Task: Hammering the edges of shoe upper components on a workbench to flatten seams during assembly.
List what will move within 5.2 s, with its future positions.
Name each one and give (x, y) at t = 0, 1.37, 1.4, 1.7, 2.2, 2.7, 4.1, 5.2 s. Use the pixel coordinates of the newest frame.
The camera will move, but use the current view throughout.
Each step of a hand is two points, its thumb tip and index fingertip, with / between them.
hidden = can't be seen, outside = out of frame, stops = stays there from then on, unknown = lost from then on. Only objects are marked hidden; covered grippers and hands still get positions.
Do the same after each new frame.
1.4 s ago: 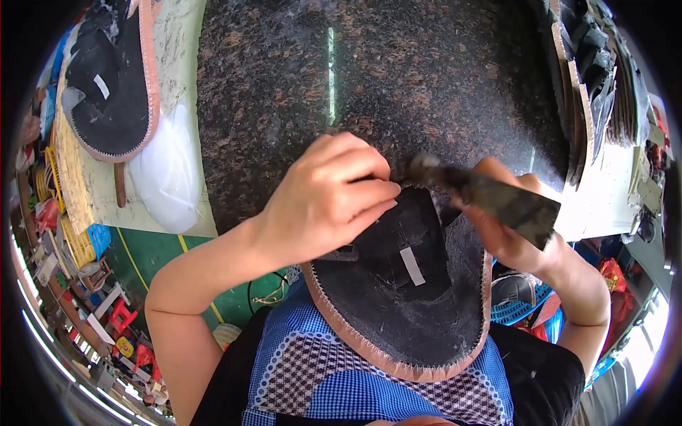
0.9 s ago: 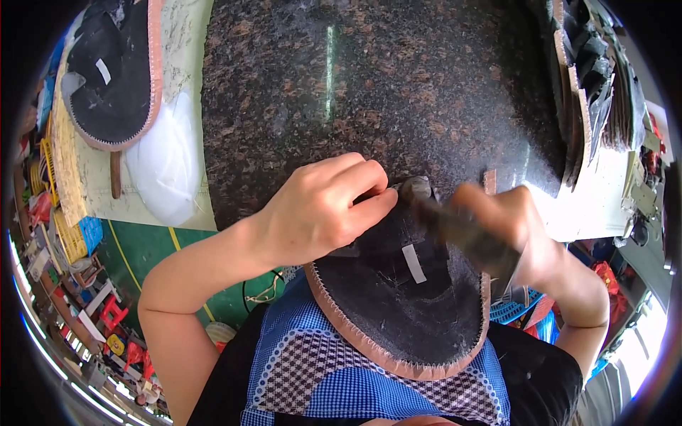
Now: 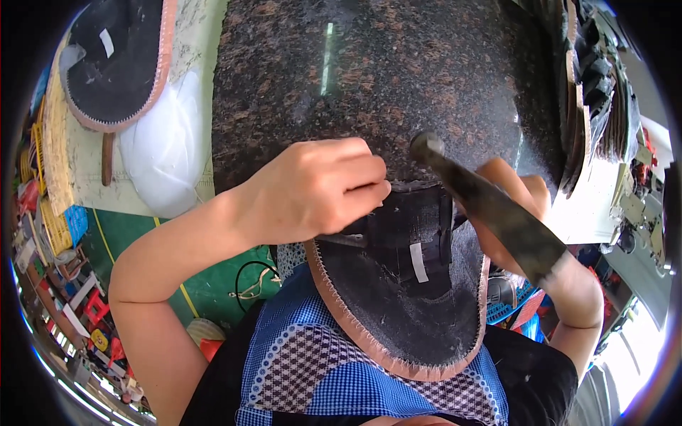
dark metal cobbler's hammer: (485, 204) (443, 226) (445, 227) (458, 206) (456, 210) (614, 301) (594, 200) (549, 237)
black shoe upper with pink trim: (405, 277) (406, 284) (409, 285) (415, 281) (415, 278) (575, 251) hidden hidden
black shoe upper with pink trim: (115, 53) (115, 53) (115, 53) (115, 53) (115, 53) (115, 53) (122, 80) (401, 263)
left hand: (367, 202)/(376, 187) (361, 212)/(362, 193) (364, 213)/(364, 195) (374, 211)/(375, 201) (371, 205)/(362, 180) (597, 200)/(614, 162) unknown
right hand: (456, 218)/(463, 200) (437, 233)/(441, 211) (437, 234)/(441, 210) (437, 227)/(440, 216) (443, 221)/(445, 204) (615, 304)/(606, 299) (594, 198)/(582, 206) (527, 250)/(521, 236)

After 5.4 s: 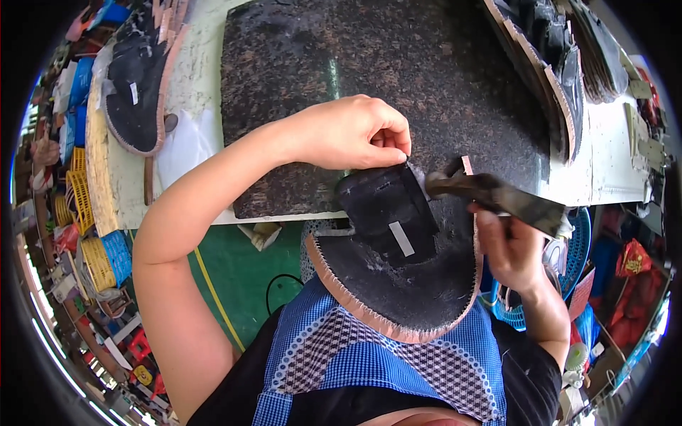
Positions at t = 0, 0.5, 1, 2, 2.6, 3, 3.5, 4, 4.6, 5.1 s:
dark metal cobbler's hammer: (496, 196) (462, 220) (454, 229) (466, 214) (479, 173) (469, 201) (479, 199) (471, 177) (468, 191) (466, 145)
left hand: (396, 158)/(396, 153) (393, 171)/(399, 156) (382, 175)/(384, 169) (381, 174)/(389, 146) (378, 168)/(382, 159) (380, 182)/(386, 171) (374, 182)/(381, 171) (374, 187)/(378, 172) (368, 195)/(375, 182) (367, 180)/(375, 169)
right hand: (483, 214)/(477, 207) (448, 232)/(450, 216) (439, 243)/(446, 223) (452, 220)/(454, 213) (453, 196)/(451, 178) (446, 224)/(450, 193) (445, 209)/(452, 190) (443, 204)/(450, 177) (436, 211)/(444, 184) (452, 169)/(442, 159)

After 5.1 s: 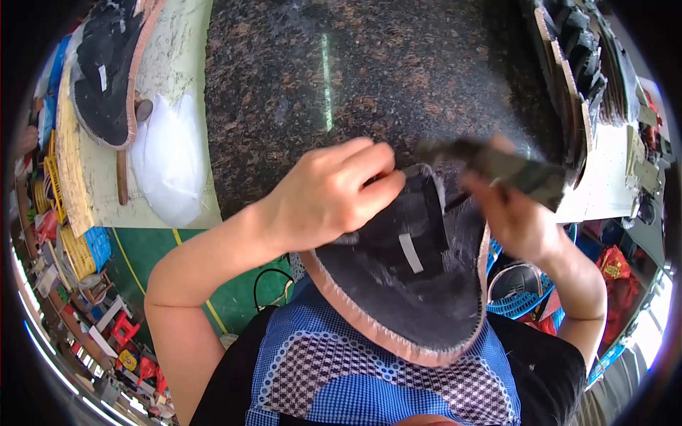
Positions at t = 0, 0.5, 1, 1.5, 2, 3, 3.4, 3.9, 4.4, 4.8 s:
dark metal cobbler's hammer: (496, 167) (482, 183) (469, 188) (445, 204) (456, 199) (467, 149) (543, 126) (533, 124) (528, 116) (526, 110)
black shoe upper with pink trim: (407, 269) (401, 267) (407, 268) (412, 268) (414, 267) (421, 257) (423, 60) outside stops
black shoe upper with pink trim: (107, 81) (107, 81) (107, 81) (107, 81) (107, 81) (107, 81) (107, 81) (107, 81) (105, 107) (101, 160)
left hand: (381, 187)/(393, 177) (373, 184)/(389, 171) (360, 196)/(363, 184) (358, 195)/(361, 176) (360, 194)/(358, 180) (370, 205)/(356, 163) outside unknown
right hand: (476, 188)/(469, 179) (471, 191)/(464, 186) (446, 198)/(450, 177) (427, 219)/(438, 194) (426, 214)/(430, 183) (449, 165)/(457, 176) (544, 126)/(535, 149) (534, 126)/(526, 149) (536, 118)/(530, 137) (525, 111)/(521, 124)

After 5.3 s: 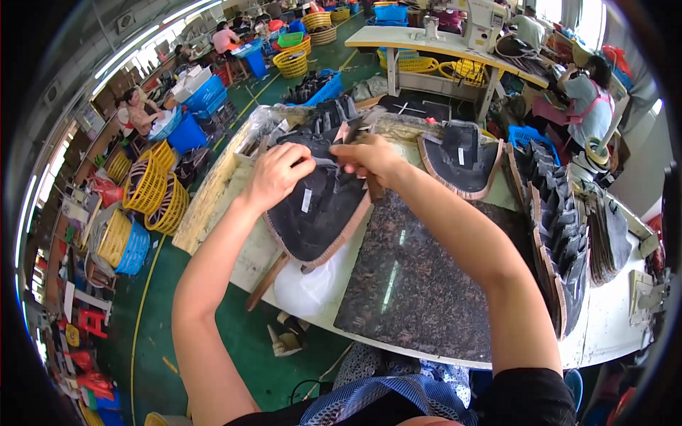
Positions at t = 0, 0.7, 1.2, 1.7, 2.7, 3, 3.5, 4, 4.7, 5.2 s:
dark metal cobbler's hammer: (368, 160) (377, 128) (518, 282) (501, 377) (471, 344) (475, 342) (473, 340) (471, 342) (466, 342) (491, 321)
black shoe upper with pink trim: (314, 208) (328, 272) (431, 331) (417, 385) (424, 378) (425, 377) (425, 377) (426, 378) (427, 382) (430, 372)
stack of black shoe uppers: (325, 133) (313, 158) (318, 165) stops
left hand: (296, 172)/(308, 166) (255, 255)/(230, 244) (413, 281)/(426, 261) (450, 324)/(451, 323) (428, 323)/(432, 317) (425, 322)/(432, 313) (424, 325)/(431, 316) (420, 328)/(427, 318) (421, 330)/(426, 323) (427, 322)/(433, 314)
right hand: (335, 154)/(346, 157) (365, 143)/(379, 144) (503, 306)/(483, 296) (463, 391)/(470, 378) (469, 350)/(470, 337) (461, 349)/(468, 339) (461, 348)/(468, 334) (461, 348)/(468, 335) (471, 337)/(468, 324) (477, 326)/(473, 309)

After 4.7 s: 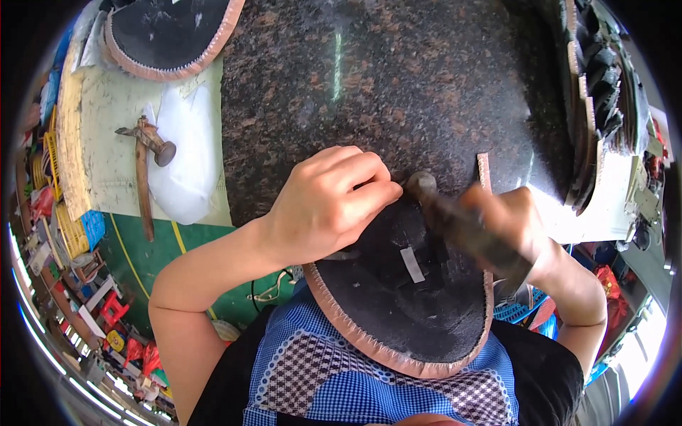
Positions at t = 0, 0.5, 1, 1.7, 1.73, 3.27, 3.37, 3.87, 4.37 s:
dark metal cobbler's hammer: (464, 227) (510, 201) (495, 203) (463, 215) (441, 228) (430, 230) (436, 216) (549, 128) (552, 147)
black shoe upper with pink trim: (405, 282) (407, 270) (406, 274) (414, 276) (414, 276) (428, 273) (427, 271) (422, 249) outside
left hand: (383, 199)/(390, 190) (391, 187)/(401, 173) (374, 193)/(384, 181) (358, 200)/(363, 184) (357, 199)/(361, 181) (363, 211)/(361, 208) (364, 216)/(361, 211) (386, 214)/(380, 182) unknown
right hand: (471, 214)/(467, 193) (482, 200)/(479, 172) (466, 196)/(464, 172) (450, 214)/(450, 191) (447, 219)/(443, 199) (428, 233)/(428, 208) (435, 231)/(427, 205) (564, 129)/(551, 148) (551, 151)/(537, 167)

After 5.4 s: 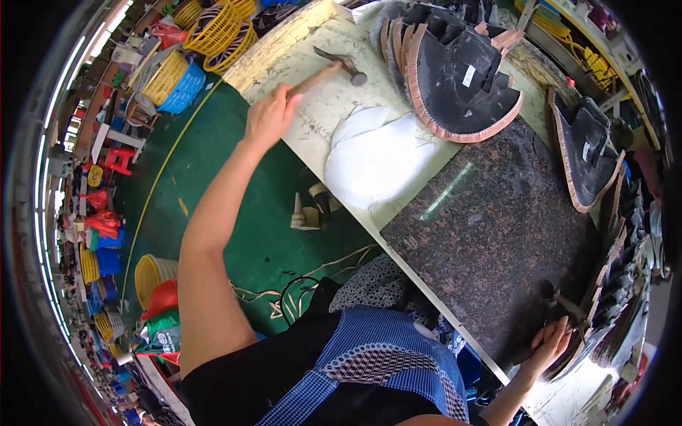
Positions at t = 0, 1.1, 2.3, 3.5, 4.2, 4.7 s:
dark metal cobbler's hammer: (563, 311) (574, 280) (564, 346) (515, 325) (535, 370) (514, 362)
wooden-handled hammer: (323, 75) (315, 58) stops
black shoe upper with pink trim: (466, 83) (466, 131) (476, 338) (452, 342) (429, 355) (449, 347)
left hand: (301, 97)/(289, 91) (457, 95)/(468, 96) (509, 260)/(507, 250) (497, 285)/(497, 289) (475, 316)/(483, 308) (489, 300)/(497, 295)
right hand: (567, 319)/(556, 332) (575, 287)/(565, 284) (552, 356)/(537, 331) (506, 309)/(524, 308) (518, 363)/(517, 360) (499, 362)/(508, 350)

